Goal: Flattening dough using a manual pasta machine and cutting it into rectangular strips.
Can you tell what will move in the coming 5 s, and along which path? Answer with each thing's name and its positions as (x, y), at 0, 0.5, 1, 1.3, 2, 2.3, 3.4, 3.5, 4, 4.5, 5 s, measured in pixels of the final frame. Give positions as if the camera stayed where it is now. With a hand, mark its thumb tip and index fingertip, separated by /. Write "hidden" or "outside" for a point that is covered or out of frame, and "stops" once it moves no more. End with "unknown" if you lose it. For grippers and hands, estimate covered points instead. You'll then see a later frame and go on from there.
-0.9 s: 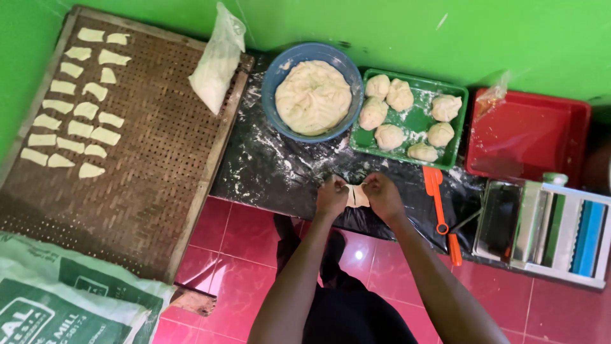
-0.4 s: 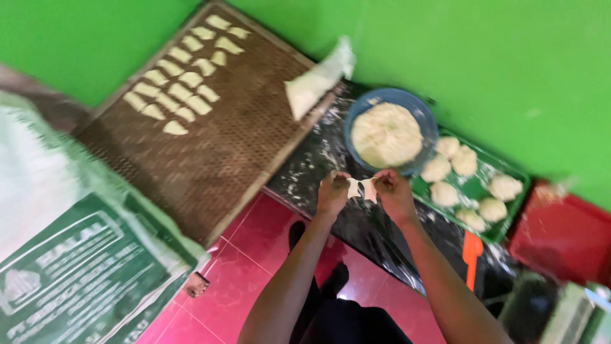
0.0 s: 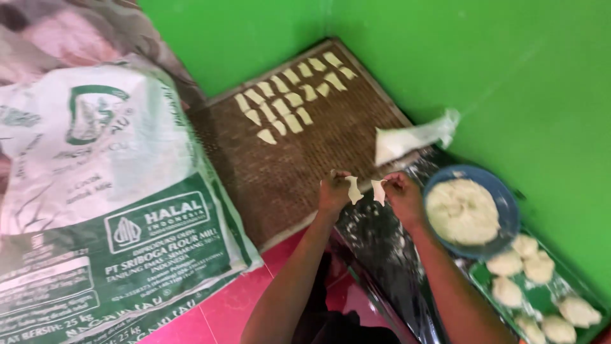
flat dough strip: (354, 189) (317, 135) (325, 123) (322, 117) (322, 113) stops
flat dough strip: (378, 191) (340, 135) (335, 113) (334, 114) (329, 114) (329, 112) (329, 106) stops
left hand: (347, 179)/(349, 176) (311, 132)/(313, 125) (322, 121)/(324, 117) (319, 118)/(320, 111) (320, 119)/(321, 110) (320, 117)/(319, 110) (318, 113)/(319, 110) (318, 114)/(319, 110) (315, 112)/(317, 109) (322, 118)/(319, 115) (359, 179)/(360, 175)
right hand: (384, 182)/(384, 180) (344, 129)/(344, 128) (339, 109)/(339, 109) (336, 110)/(335, 110) (331, 112)/(332, 106) (333, 111)/(335, 103) (329, 124)/(330, 123) (329, 124)/(329, 122) (329, 124)/(330, 118) (339, 139)/(339, 130) (374, 180)/(375, 172)

